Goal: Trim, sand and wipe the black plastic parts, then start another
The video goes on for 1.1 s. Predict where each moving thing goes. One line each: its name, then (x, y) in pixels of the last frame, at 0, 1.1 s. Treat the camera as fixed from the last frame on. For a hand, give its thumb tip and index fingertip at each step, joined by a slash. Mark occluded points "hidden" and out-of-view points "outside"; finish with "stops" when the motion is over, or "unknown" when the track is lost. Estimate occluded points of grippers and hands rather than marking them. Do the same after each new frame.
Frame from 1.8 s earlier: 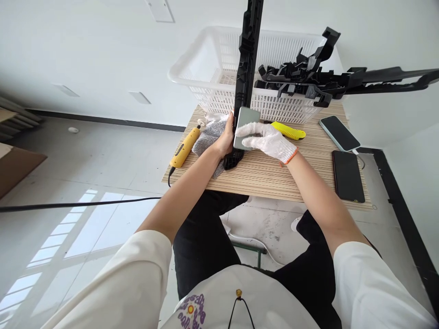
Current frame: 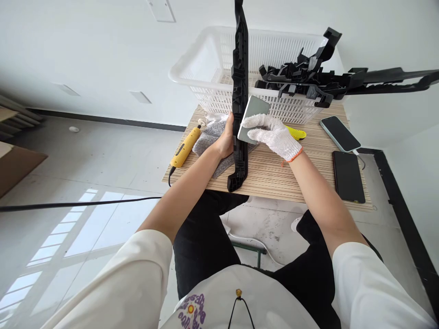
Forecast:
long black plastic part: (240, 99) (229, 128)
grey-green and white sanding block: (254, 120) (265, 135)
left hand: (230, 111)/(251, 121) (227, 120)/(239, 124)
right hand: (247, 132)/(242, 126) (250, 162)/(254, 119)

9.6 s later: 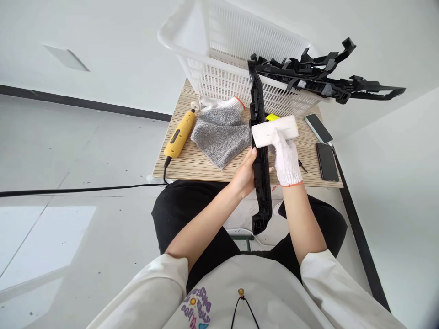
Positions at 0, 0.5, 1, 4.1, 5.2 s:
long black plastic part: (260, 149) (259, 150) (260, 150) (271, 133) (260, 153)
grey-green and white sanding block: (275, 131) (275, 132) (276, 137) (277, 146) (279, 144)
left hand: (259, 148)/(262, 145) (258, 148)/(261, 144) (258, 149)/(261, 145) (290, 206)/(278, 216) (264, 160)/(264, 151)
right hand: (261, 133)/(257, 139) (266, 133)/(261, 139) (268, 136)/(262, 143) (274, 145)/(269, 146) (271, 143)/(264, 145)

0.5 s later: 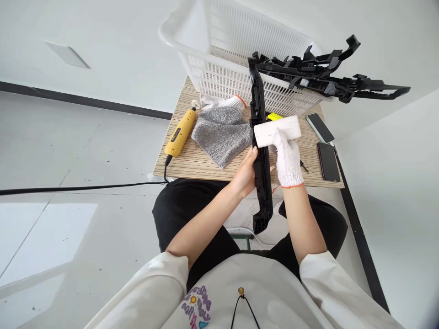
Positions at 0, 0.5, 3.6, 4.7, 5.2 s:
long black plastic part: (261, 149) (261, 149) (273, 132) (262, 152) (263, 153)
grey-green and white sanding block: (277, 131) (277, 136) (278, 145) (281, 143) (278, 139)
left hand: (259, 147)/(262, 143) (259, 148)/(263, 144) (292, 206)/(279, 216) (266, 159)/(265, 150) (265, 160)/(261, 158)
right hand: (267, 132)/(262, 138) (270, 135)/(264, 142) (276, 144)/(271, 145) (273, 142)/(265, 144) (271, 139)/(267, 139)

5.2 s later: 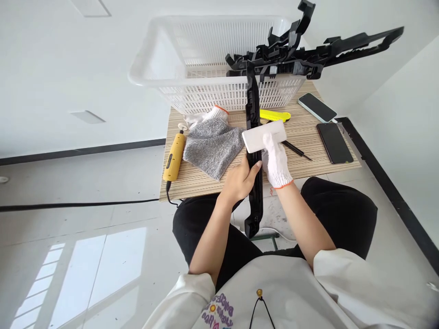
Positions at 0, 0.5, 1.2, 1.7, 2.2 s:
left hand: (257, 161)/(255, 159) (258, 163)/(257, 158) (253, 160)/(253, 149) (252, 158)/(251, 147) (253, 158)/(253, 151)
right hand: (256, 139)/(254, 139) (257, 138)/(255, 145) (256, 140)/(257, 149) (257, 139)/(250, 139) (255, 141)/(251, 145)

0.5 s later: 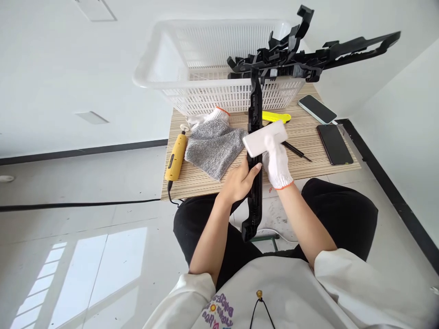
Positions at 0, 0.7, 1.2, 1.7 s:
long black plastic part: (255, 157) (250, 155) stops
left hand: (258, 163)/(257, 159) (254, 160)/(253, 150) (252, 159)/(252, 148) (253, 159)/(253, 151)

